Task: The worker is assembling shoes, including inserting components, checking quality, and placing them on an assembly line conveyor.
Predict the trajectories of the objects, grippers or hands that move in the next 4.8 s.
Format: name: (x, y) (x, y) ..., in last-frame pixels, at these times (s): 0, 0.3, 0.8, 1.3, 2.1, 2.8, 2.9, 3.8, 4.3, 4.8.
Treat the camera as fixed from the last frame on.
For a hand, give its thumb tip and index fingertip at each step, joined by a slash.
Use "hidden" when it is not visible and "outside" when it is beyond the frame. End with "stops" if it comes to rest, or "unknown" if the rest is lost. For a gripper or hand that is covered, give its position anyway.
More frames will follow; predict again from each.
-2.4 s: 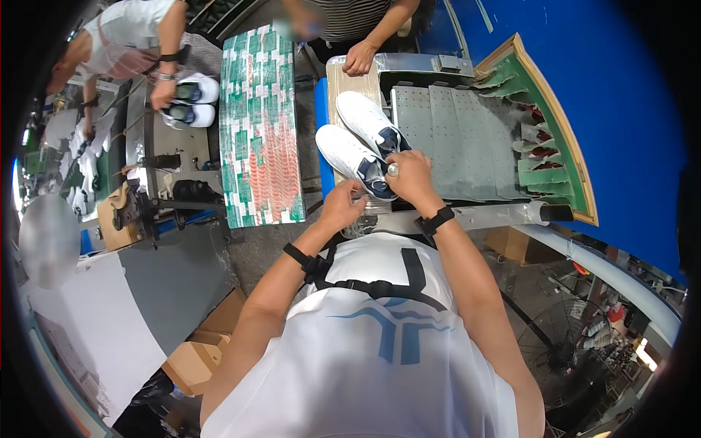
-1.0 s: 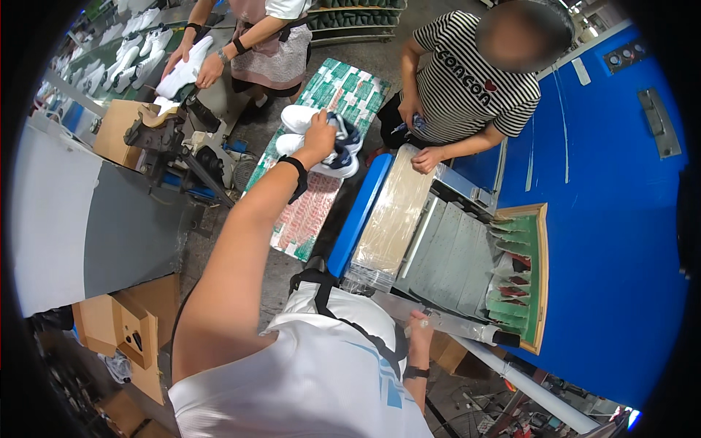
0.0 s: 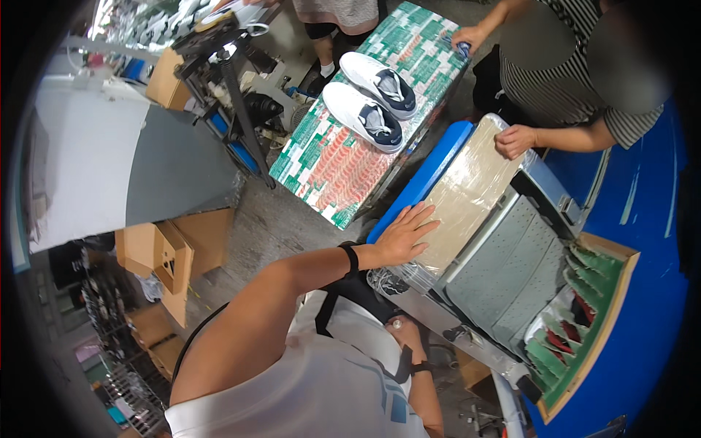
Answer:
small lace hook tool: (396, 324) (386, 313) (398, 299) (409, 299) stops
left hand: (425, 247)/(438, 224) (420, 242)/(436, 222) (426, 228)/(436, 218) (421, 257)/(425, 252) stops
right hand: (387, 326)/(390, 324) (382, 318)/(384, 313) (388, 302)/(391, 300) (399, 299)/(400, 298) stops

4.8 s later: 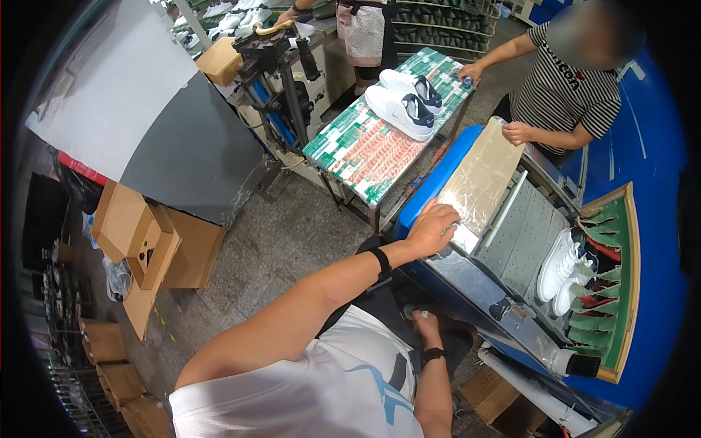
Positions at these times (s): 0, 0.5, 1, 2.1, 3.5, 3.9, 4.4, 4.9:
white sneaker with green last: (568, 293) (568, 293) (568, 293) (568, 293) (568, 293) (568, 293) (568, 293) (558, 221)
small lace hook tool: (424, 314) (424, 314) (424, 314) (423, 313) (412, 310) (413, 309) (411, 305) (408, 305)
right hand: (414, 313)/(413, 316) (414, 312)/(414, 318) (414, 312)/(414, 318) (414, 314)/(413, 316) (404, 308)/(405, 311) (403, 309)/(405, 311) (403, 306)/(405, 307) (402, 303)/(402, 307)

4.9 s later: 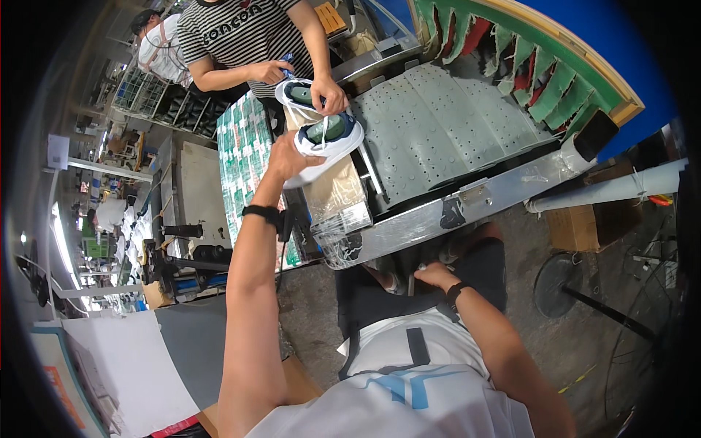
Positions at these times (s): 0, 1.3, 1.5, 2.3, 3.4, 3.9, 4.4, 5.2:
white sneaker with green last: (324, 148) (342, 207) (340, 208) (327, 219) (345, 203) (347, 208) stops
small lace hook tool: (422, 268) (411, 269) (400, 254) (373, 257) (355, 269) (356, 208) (427, 241) (361, 212)
left hand: (322, 159)/(309, 141) (311, 198)/(301, 196) (322, 192)/(322, 188) (300, 181)/(288, 167) (327, 159)/(320, 145) (343, 161)/(322, 140) (329, 160)/(319, 143) (335, 162)/(324, 145)
right hand: (413, 274)/(422, 273) (405, 272)/(395, 243) (385, 261)/(373, 240) (372, 266)/(357, 241) (348, 282)/(339, 257) (345, 219)/(340, 184) (421, 259)/(416, 225) (345, 219)/(346, 186)

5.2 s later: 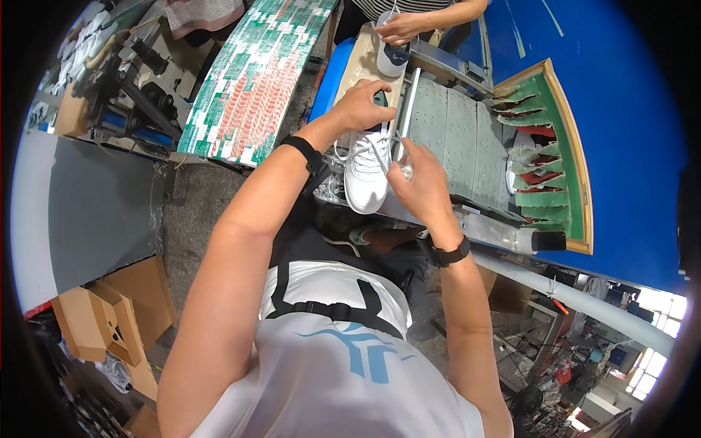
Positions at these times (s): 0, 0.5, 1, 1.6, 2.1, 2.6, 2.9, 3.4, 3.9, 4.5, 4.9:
small lace hook tool: (405, 171) (395, 183) (390, 188) (397, 192) (393, 196) (403, 179) (415, 172) (420, 176) (378, 184) (379, 181) (376, 177)
left hand: (390, 112)/(387, 91) (392, 112)/(386, 91) (393, 112)/(389, 91) (394, 113)/(389, 92) (396, 113)/(392, 92) (395, 114)/(390, 89) (382, 91)/(368, 79) (355, 123)/(349, 128) (347, 125)/(348, 128) (352, 123)/(350, 136) (353, 128)/(350, 135)
right hand: (392, 166)/(405, 141) (389, 183)/(405, 154) (378, 188)/(390, 149) (378, 192)/(385, 162) (376, 196)/(379, 163) (390, 174)/(399, 150) (402, 166)/(405, 166) (423, 158)/(422, 145) (357, 186)/(385, 162) (358, 182)/(385, 164) (353, 176)/(385, 159)

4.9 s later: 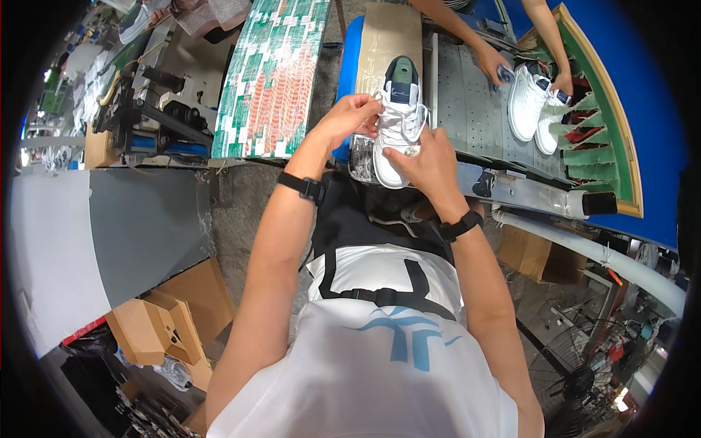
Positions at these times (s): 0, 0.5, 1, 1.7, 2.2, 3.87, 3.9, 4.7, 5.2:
small lace hook tool: (412, 151) (416, 151) (415, 150) (414, 148) (430, 171) (430, 191) (429, 183) (418, 190) (429, 176)
left hand: (380, 105)/(378, 113) (395, 147)/(389, 160) (383, 107)/(384, 118) (377, 151)/(374, 161) (372, 79)/(361, 69) (407, 71)/(403, 54) stops
right hand: (388, 154)/(419, 131) (393, 157)/(424, 127) (391, 156)/(417, 128) (392, 156)/(420, 124) (417, 170)/(429, 134) (417, 190)/(428, 151) (415, 183)/(427, 145) (411, 187)/(422, 148) (418, 174)/(427, 137)

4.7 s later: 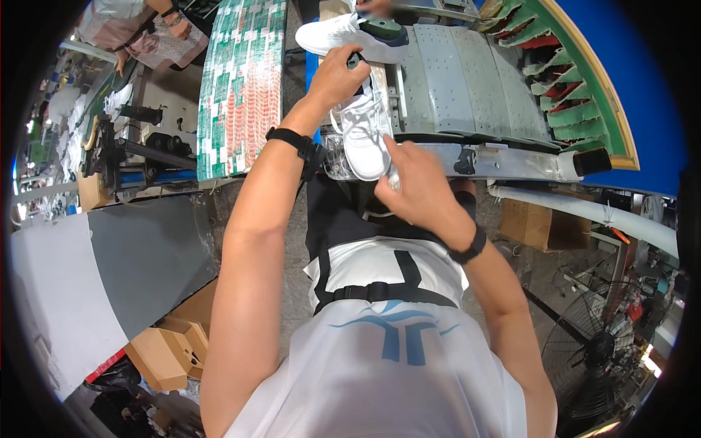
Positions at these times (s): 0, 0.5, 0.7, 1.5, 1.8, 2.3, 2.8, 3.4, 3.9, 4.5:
white sneaker with green last: (363, 123) (364, 121) (360, 119) (307, 97) (237, 75) (227, 76) (227, 76) hidden hidden hidden
white sneaker with green last: (352, 36) (352, 36) (352, 36) (352, 36) (352, 36) (364, 35) (354, 65) (344, 115) (345, 117) (351, 118)
small lace hook tool: (393, 178) (401, 162) (403, 144) (428, 161) (425, 160) (423, 161) (426, 160) (402, 153) (349, 116) (384, 111)
left hand: (364, 64)/(360, 48) (365, 64)/(361, 48) (371, 68)/(348, 47) (298, 92)/(286, 80) (235, 87)/(233, 58) (341, 50)/(339, 14) (349, 57)/(338, 43) (325, 84)/(315, 71) (352, 80)/(351, 53) (362, 81)/(357, 50)
right hand: (385, 177)/(390, 136) (389, 163)/(394, 123) (389, 147)/(402, 108) (424, 155)/(435, 121) (422, 156)/(433, 122) (418, 156)/(430, 122) (420, 152)/(433, 120) (392, 149)/(397, 109) (339, 122)/(343, 99) (375, 120)/(375, 94)

